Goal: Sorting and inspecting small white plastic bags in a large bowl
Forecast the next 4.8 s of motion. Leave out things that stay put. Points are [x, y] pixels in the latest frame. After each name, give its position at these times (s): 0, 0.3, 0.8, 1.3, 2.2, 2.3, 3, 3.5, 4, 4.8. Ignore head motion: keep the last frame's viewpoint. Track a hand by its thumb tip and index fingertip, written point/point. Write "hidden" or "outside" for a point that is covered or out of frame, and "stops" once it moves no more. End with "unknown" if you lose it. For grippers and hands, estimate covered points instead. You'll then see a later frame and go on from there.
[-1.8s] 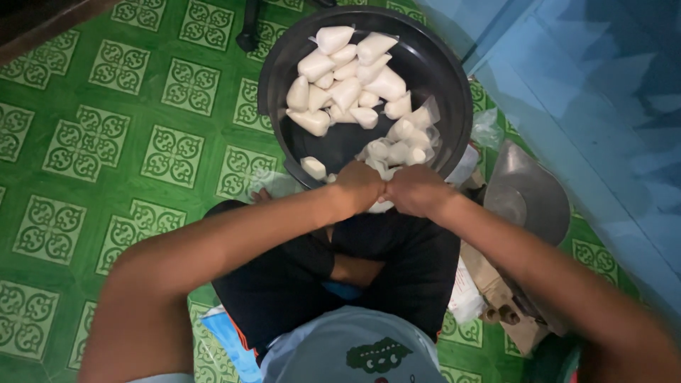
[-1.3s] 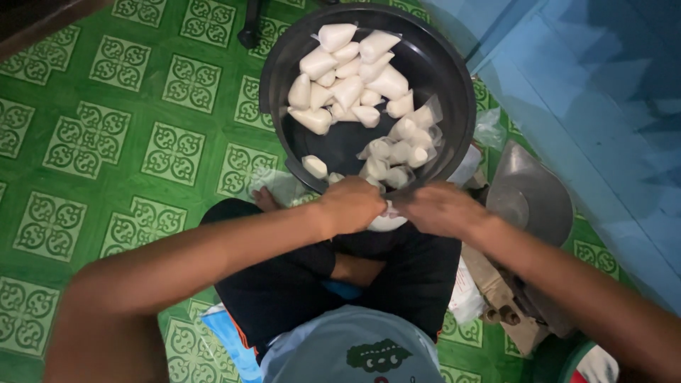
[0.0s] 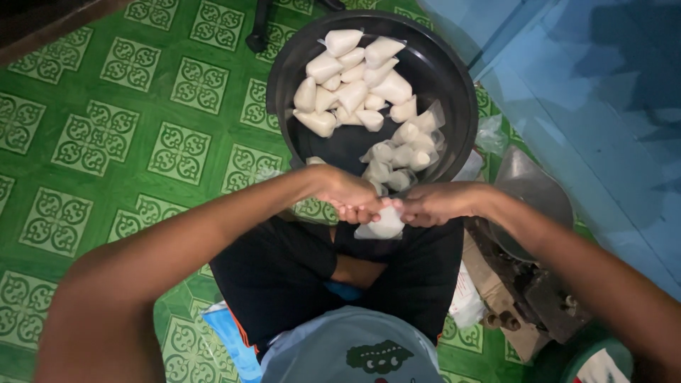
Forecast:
small plastic bag of white powder: [385, 222] [385, 214] [381, 204] [381, 205] [378, 193] [378, 180] [394, 209] [414, 248] [410, 212] [377, 175]
left hand: [382, 217]/[374, 222] [386, 202]/[380, 212] [383, 202]/[375, 203] [377, 203]/[376, 205] [381, 194]/[373, 196] [380, 195]/[374, 193] [462, 190]/[440, 228] [396, 241]/[392, 237] [408, 201]/[387, 197] [379, 173]/[373, 177]
right hand: [389, 210]/[417, 221] [390, 203]/[408, 210] [383, 200]/[390, 211] [389, 201]/[392, 212] [391, 192]/[391, 199] [392, 185]/[389, 189] [437, 198]/[428, 204] [434, 216]/[425, 214] [434, 199]/[455, 206] [390, 168]/[388, 177]

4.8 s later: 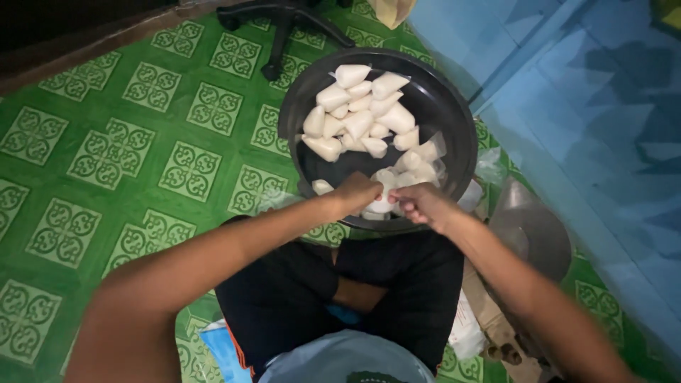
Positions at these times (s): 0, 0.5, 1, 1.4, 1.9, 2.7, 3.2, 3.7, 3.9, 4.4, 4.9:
small plastic bag of white powder: [381, 199] [388, 218] [398, 248] [389, 221] [380, 217] [378, 216] [378, 222] stops
left hand: [382, 197]/[377, 201] [434, 192]/[428, 192] [389, 234]/[386, 235] [386, 202]/[382, 207] [379, 218]/[369, 220] [371, 210]/[371, 221] [376, 215]/[377, 210] [380, 215]/[382, 212] [382, 218]/[383, 210] [381, 213]/[380, 206] [381, 211]/[381, 208]
right hand: [393, 193]/[391, 202] [416, 207]/[414, 220] [418, 224]/[413, 222] [407, 203]/[406, 215] [389, 214]/[390, 221] [392, 212]/[390, 214] [387, 218]/[381, 212] [386, 215]/[386, 209] [383, 213]/[383, 206] [386, 211]/[384, 207] [387, 217]/[384, 214]

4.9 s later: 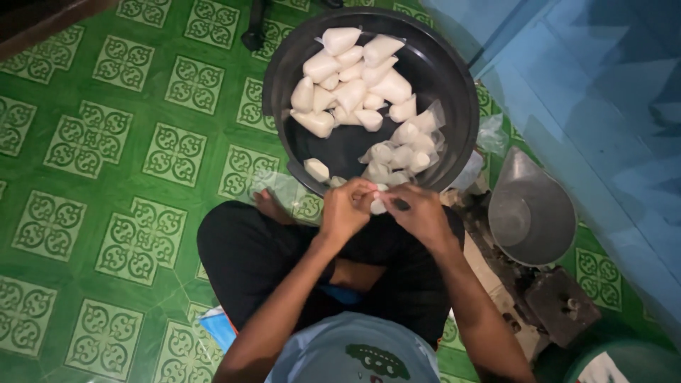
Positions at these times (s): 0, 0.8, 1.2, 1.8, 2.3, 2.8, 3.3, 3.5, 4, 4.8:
left hand: [378, 192]/[377, 188] [379, 193]/[376, 188] [377, 189]/[372, 190] [371, 202]/[371, 186] [376, 199]/[382, 198] [365, 186]/[366, 197] [364, 187]/[363, 197] [365, 190]/[366, 197] [361, 193]/[364, 200] [374, 195]/[369, 190]

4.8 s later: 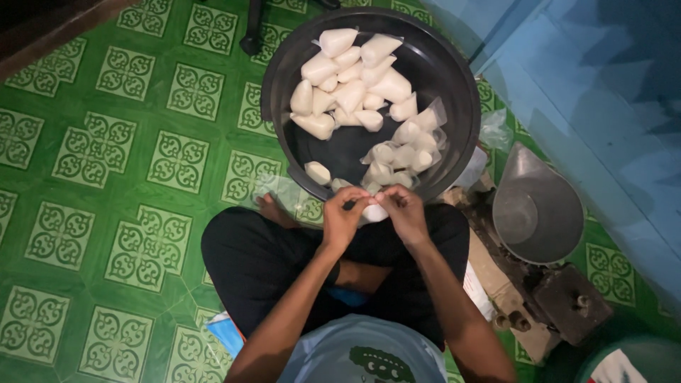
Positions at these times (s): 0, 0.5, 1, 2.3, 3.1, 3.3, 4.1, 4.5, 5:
left hand: [375, 197]/[370, 192] [372, 203]/[376, 199] [373, 206]/[368, 193] [370, 206]/[376, 196] [362, 189]/[361, 191] [365, 191]/[365, 193] [370, 200]/[370, 197] stops
right hand: [377, 195]/[381, 198] [377, 198]/[379, 192] [375, 199]/[374, 196] [381, 213]/[386, 214] [398, 202]/[398, 205] [385, 203]/[387, 198] [376, 201]/[378, 197] [380, 202]/[383, 198] [386, 197]/[387, 194]

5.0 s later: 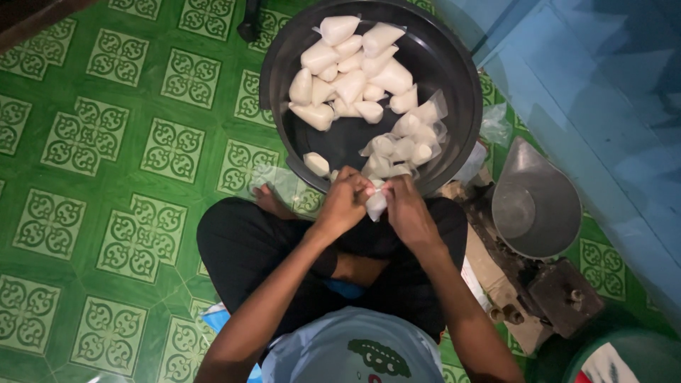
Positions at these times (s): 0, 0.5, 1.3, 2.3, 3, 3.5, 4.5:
small plastic bag of white powder: [376, 201] [375, 199] [380, 200] [380, 201] [378, 197] [376, 185] [394, 189]
left hand: [371, 189]/[370, 188] [367, 188]/[365, 188] [380, 197]/[370, 191] [373, 192]/[368, 192] [390, 214]/[369, 186] [386, 200]/[365, 167] [381, 209]/[368, 174]
right hand: [386, 190]/[387, 187] [385, 193]/[388, 189] [384, 195]/[386, 193] [392, 191]/[392, 199] [390, 194]/[393, 192] [406, 202]/[396, 191] [405, 206]/[415, 169]

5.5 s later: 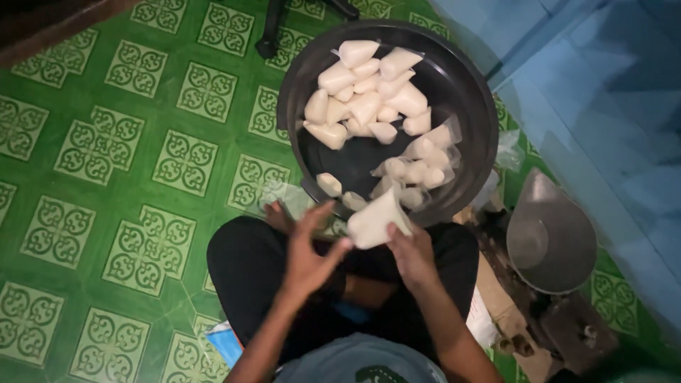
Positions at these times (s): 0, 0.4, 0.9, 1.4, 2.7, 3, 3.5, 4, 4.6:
small plastic bag of white powder: [379, 220] [388, 156] [364, 155] stops
small plastic bag of white powder: [395, 168] [395, 168] [395, 168] [395, 168] [395, 168] [395, 166] [394, 159] [412, 189] [391, 269]
left hand: [352, 241]/[332, 206] [251, 228]/[228, 220] [251, 224]/[233, 216] [252, 224]/[233, 215] [251, 220]/[235, 212] [251, 220]/[233, 212] [252, 221]/[234, 214] [352, 240]/[329, 202] [415, 272]/[397, 220]
right hand: [385, 218]/[386, 211] [392, 147]/[411, 150] [367, 150]/[372, 155] [369, 154]/[369, 161] [413, 179]/[410, 158] [405, 176]/[406, 170] [391, 168]/[403, 161] [436, 180]/[439, 185] [438, 273]/[420, 230]

